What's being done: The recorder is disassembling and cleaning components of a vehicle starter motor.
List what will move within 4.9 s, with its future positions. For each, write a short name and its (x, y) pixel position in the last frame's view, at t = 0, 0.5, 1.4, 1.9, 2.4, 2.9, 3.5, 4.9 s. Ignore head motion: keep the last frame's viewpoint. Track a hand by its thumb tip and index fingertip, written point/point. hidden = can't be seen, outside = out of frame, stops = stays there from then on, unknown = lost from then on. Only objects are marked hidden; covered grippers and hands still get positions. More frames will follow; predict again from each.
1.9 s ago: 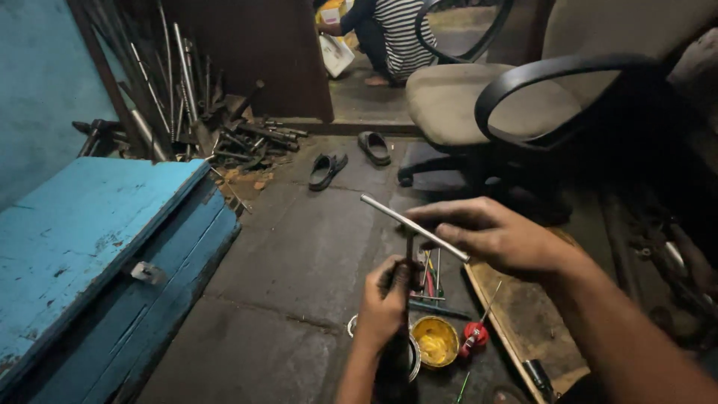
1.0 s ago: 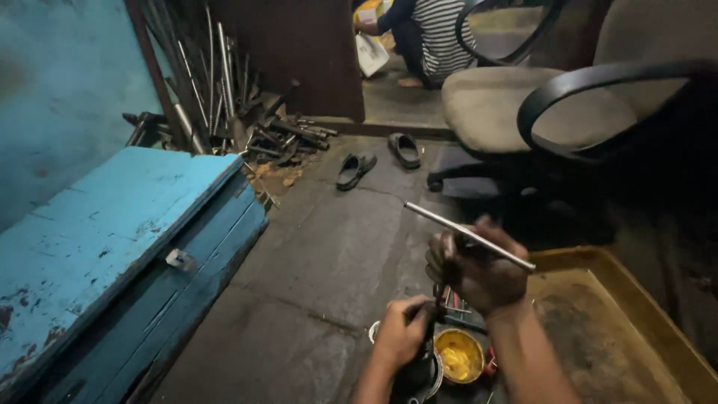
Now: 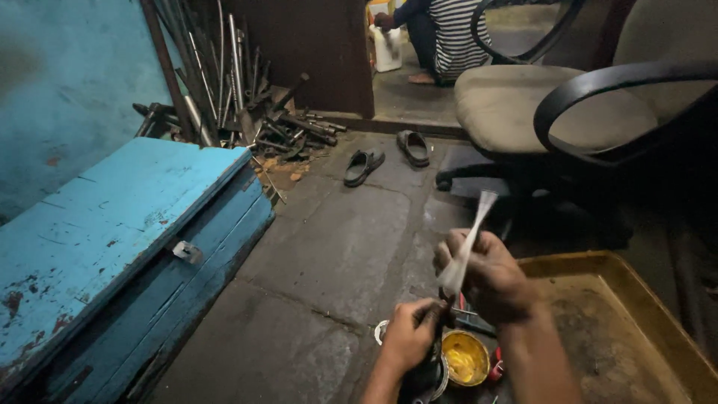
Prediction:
T-handle socket wrench: (458, 267) (457, 253) (463, 249) (421, 266) (410, 285) (397, 277) (402, 278) (420, 268)
left hand: (441, 310)/(444, 307) (438, 311)/(441, 310) (429, 312)/(433, 303) (404, 333)/(411, 325) (393, 340)/(402, 330) (400, 343)/(404, 339) (395, 337)/(402, 341) (400, 344)/(406, 327)
right hand: (470, 250)/(465, 264) (501, 226)/(456, 262) (458, 238)/(455, 277) (406, 253)/(410, 288) (424, 299)/(399, 295) (395, 266)/(384, 288) (366, 274)/(382, 300) (406, 263)/(410, 285)

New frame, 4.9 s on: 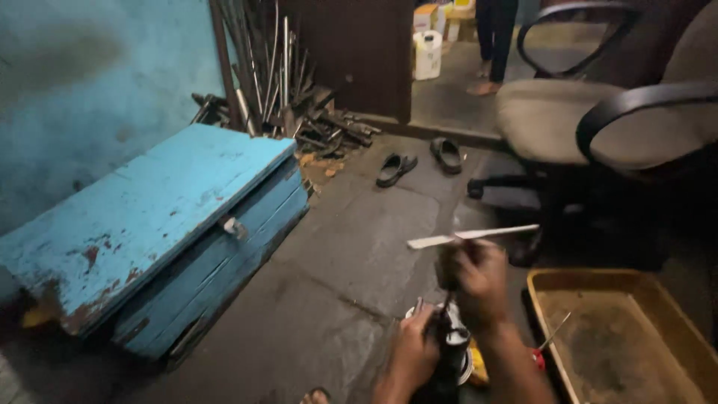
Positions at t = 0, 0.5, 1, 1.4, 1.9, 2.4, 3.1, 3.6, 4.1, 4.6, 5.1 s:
T-handle socket wrench: (462, 251) (548, 272) (509, 232) (517, 241) (543, 263) (521, 246) (516, 237) (508, 255) (507, 244) (496, 280) (474, 278)
black starter motor with silver end cap: (448, 352) (448, 352) (448, 352) (448, 352) (474, 347) (466, 340) (464, 329) (460, 330) (461, 331) (452, 336) (447, 337)
left hand: (434, 325)/(441, 310) (483, 320)/(497, 302) (479, 309)/(485, 298) (487, 310)/(490, 294) (489, 320)/(496, 308) (484, 321)/(482, 307) (484, 339)/(478, 302) (484, 340)/(479, 304) (483, 339)/(476, 306) (471, 360)/(431, 300) (467, 359)/(431, 303)
right hand: (455, 240)/(456, 261) (551, 247)/(545, 278) (498, 214)/(492, 234) (508, 235)/(503, 247) (566, 273)/(529, 222) (525, 256)/(459, 231) (521, 218)/(515, 219) (518, 269)/(521, 244) (493, 260)/(526, 263) (534, 290)/(535, 291) (507, 281)/(517, 285)

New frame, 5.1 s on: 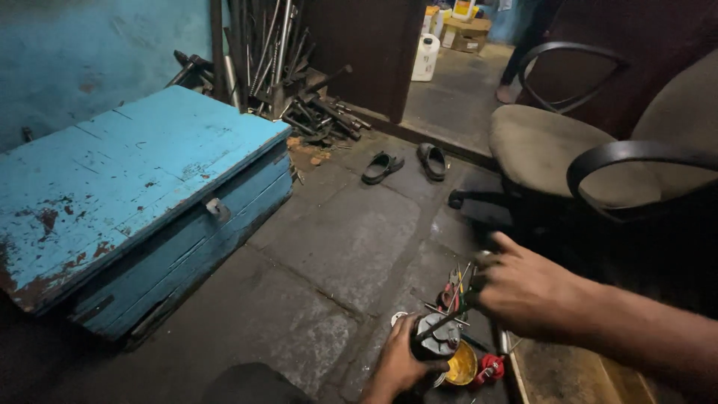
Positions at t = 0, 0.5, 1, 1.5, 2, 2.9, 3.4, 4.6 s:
T-handle socket wrench: (476, 299) (453, 302) (519, 290) (526, 293) (514, 287) (516, 279) (504, 266) (529, 328)
black starter motor with silver end cap: (433, 346) (441, 346) (445, 340) (444, 343) (447, 346) (446, 342) (448, 342) (442, 350)
left hand: (447, 368)/(418, 312) (458, 362)/(423, 310) (456, 362)/(433, 299) (473, 349)/(466, 315) (472, 346)/(471, 314) (454, 359)/(450, 316) (459, 361)/(457, 314) (462, 369)/(439, 331)
right hand: (506, 305)/(515, 310) (476, 306)/(476, 298) (535, 304)/(542, 299) (549, 306)/(558, 304) (540, 290)/(541, 284) (537, 274)/(537, 271) (511, 276)/(524, 267) (541, 337)/(533, 314)

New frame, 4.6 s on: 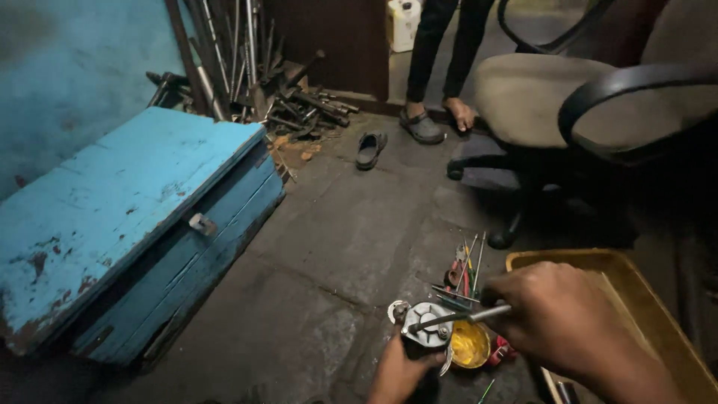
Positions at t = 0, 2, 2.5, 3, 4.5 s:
T-handle socket wrench: (491, 313) (437, 282) (426, 262) (424, 252) (533, 243)
left hand: (445, 358)/(422, 320) (441, 347)/(423, 305) unknown
right hand: (504, 321)/(495, 297) (453, 292)/(403, 277) (444, 272)/(388, 264) (415, 259)/(356, 253) (494, 217)/(472, 191)

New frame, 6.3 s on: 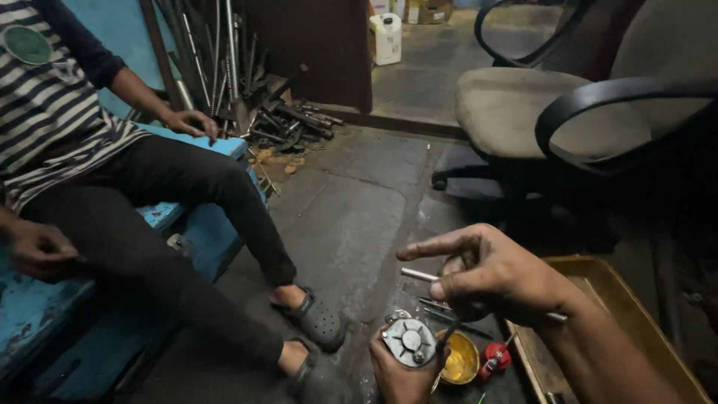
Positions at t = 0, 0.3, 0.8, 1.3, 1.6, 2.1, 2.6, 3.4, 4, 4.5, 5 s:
T-handle socket wrench: (469, 296) (463, 293) (452, 273) (431, 275) (427, 279) (403, 276) (379, 282) (475, 279) (477, 284) (472, 307) (468, 303)
right hand: (436, 293)/(408, 259) (426, 271)/(410, 241) (419, 243)/(404, 224) (394, 247)/(378, 230) (393, 250)/(376, 231) (374, 275)/(346, 264) (341, 272)/(326, 250) (441, 252)/(421, 234) (442, 264)/(419, 248) (458, 306)/(421, 289) (447, 315)/(411, 303)

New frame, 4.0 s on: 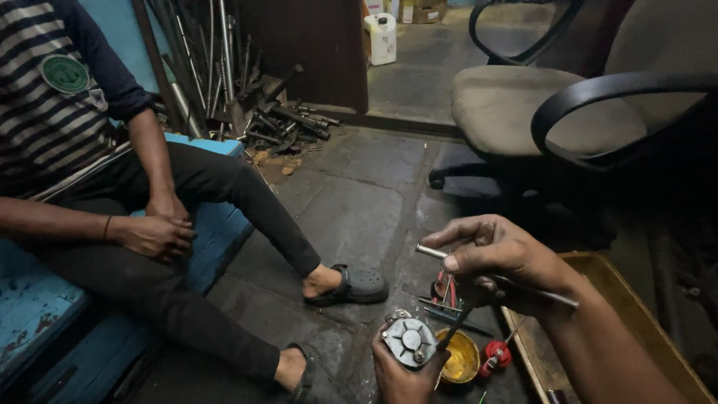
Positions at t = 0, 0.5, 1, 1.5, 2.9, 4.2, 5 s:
T-handle socket wrench: (485, 281) (480, 303) (476, 299) (467, 300) hidden hidden hidden
black starter motor with silver end cap: (409, 349) (406, 353) (411, 354) (403, 348) (405, 336) (401, 361) (388, 374)
left hand: (446, 354)/(382, 325) (441, 353)/(381, 325) (447, 355)/(385, 326) (441, 348)/(382, 323) (414, 332)/(384, 307) (383, 325)/(387, 325) (364, 329)/(376, 342)
right hand: (450, 262)/(427, 247) (467, 302)/(430, 287) (456, 310)/(420, 300) (443, 309)/(410, 288) outside/(687, 327) outside (380, 387)/(397, 328)

